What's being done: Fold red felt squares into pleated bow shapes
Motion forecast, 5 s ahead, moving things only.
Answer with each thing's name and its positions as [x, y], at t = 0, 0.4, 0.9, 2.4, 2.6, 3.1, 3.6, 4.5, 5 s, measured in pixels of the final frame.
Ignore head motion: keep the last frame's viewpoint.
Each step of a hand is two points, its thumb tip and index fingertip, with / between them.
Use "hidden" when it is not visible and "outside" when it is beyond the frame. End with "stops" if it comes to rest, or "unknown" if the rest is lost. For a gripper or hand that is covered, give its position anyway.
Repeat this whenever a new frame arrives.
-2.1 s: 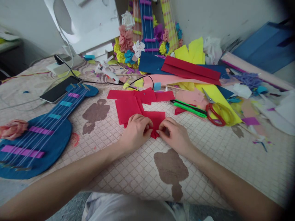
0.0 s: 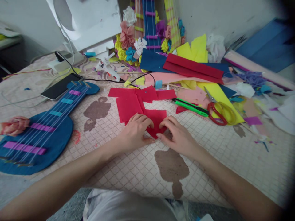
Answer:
left hand: [154, 141]/[152, 130] [152, 132]/[153, 128] [148, 128]/[152, 127] [155, 135]/[158, 133] [154, 135]/[158, 132] [154, 135]/[157, 130] [145, 127]/[150, 126] [156, 138]/[159, 133] [153, 126]/[155, 120]
right hand: [159, 135]/[160, 129] [160, 132]/[160, 129] [159, 133]/[160, 129] [163, 130]/[163, 124] [170, 125]/[168, 122] [161, 134]/[159, 132] [156, 135]/[156, 133] [159, 115]/[159, 109] [158, 113]/[159, 113]

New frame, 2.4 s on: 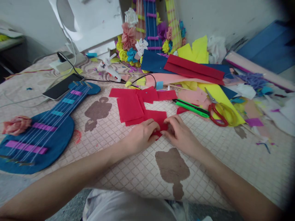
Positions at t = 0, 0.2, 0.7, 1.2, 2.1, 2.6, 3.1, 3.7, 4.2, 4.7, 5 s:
red felt square: [157, 122] [158, 121] [157, 121] [155, 122] [158, 121] [156, 123] [165, 116] [163, 130] [160, 124] stops
left hand: [156, 135]/[159, 133] [155, 136]/[158, 132] [155, 135]/[158, 130] [146, 128]/[150, 126] [157, 138]/[159, 134] [154, 126]/[156, 120] [156, 123]/[154, 121] [152, 124]/[154, 116] [155, 139]/[160, 124] [150, 133]/[151, 135] [152, 132]/[154, 134]
right hand: [164, 131]/[163, 125] [170, 126]/[169, 123] [162, 135]/[160, 132] [157, 135]/[157, 133] [160, 115]/[160, 109] [158, 114]/[160, 113] [178, 111]/[178, 108] [176, 123]/[169, 124] [172, 130]/[169, 130] [173, 135]/[172, 136] [171, 135]/[169, 137]

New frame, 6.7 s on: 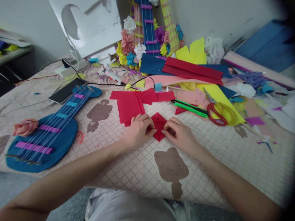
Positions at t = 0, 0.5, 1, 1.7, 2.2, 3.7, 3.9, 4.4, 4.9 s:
left hand: [154, 130]/[152, 130] [154, 129]/[152, 130] [153, 129]/[152, 130] [153, 130]/[153, 130] [153, 130]/[152, 130] [155, 133]/[154, 131] [155, 134]/[154, 131] [157, 143]/[154, 131] [160, 136]/[153, 130]

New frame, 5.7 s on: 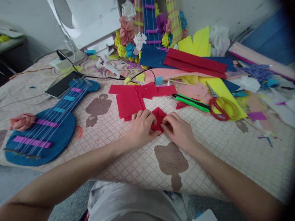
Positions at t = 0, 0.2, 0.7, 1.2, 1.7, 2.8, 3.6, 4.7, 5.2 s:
left hand: [159, 130]/[154, 124] [159, 131]/[154, 125] [157, 130]/[154, 125] [154, 128]/[155, 126] [153, 128]/[152, 128] [153, 126]/[152, 126] [153, 125]/[152, 125] [155, 129]/[154, 126] [156, 132]/[154, 126]
right hand: [163, 125]/[165, 125] [163, 125]/[165, 125] [164, 129]/[164, 125] [167, 129]/[166, 128] [166, 128]/[167, 128] [165, 126]/[166, 127] [164, 126]/[166, 127] [163, 128]/[164, 126] [161, 134]/[163, 127]

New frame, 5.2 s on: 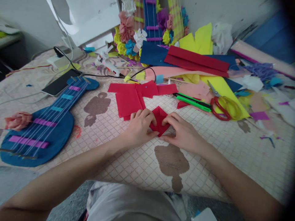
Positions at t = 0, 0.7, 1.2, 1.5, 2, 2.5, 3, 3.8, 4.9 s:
left hand: [156, 132]/[154, 125] [157, 131]/[154, 126] [157, 132]/[154, 126] [157, 131]/[154, 126] [156, 130]/[154, 126] [159, 132]/[154, 125] [161, 133]/[154, 125] [160, 134]/[155, 126] [146, 120]/[150, 120]
right hand: [162, 134]/[163, 126] [164, 126]/[165, 126] [163, 126]/[165, 126] [164, 126]/[165, 126] [163, 126]/[165, 126] [164, 125]/[165, 126] [164, 126]/[165, 126] [169, 121]/[171, 120] [158, 130]/[164, 122]

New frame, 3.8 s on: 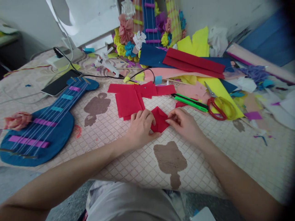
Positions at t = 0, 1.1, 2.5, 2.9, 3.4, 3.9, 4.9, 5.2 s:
red felt square: [159, 120] [157, 120] [162, 126] [161, 122] [159, 123] [158, 122] stops
left hand: [159, 133]/[154, 126] [145, 120]/[149, 120] [155, 123]/[155, 118] [158, 131]/[158, 129] [152, 131]/[150, 131] [150, 128]/[149, 129] stops
right hand: [167, 121]/[170, 119] [157, 129]/[163, 122] [172, 120]/[169, 118] [173, 125]/[169, 122] [169, 132]/[166, 133] [168, 129]/[168, 131] stops

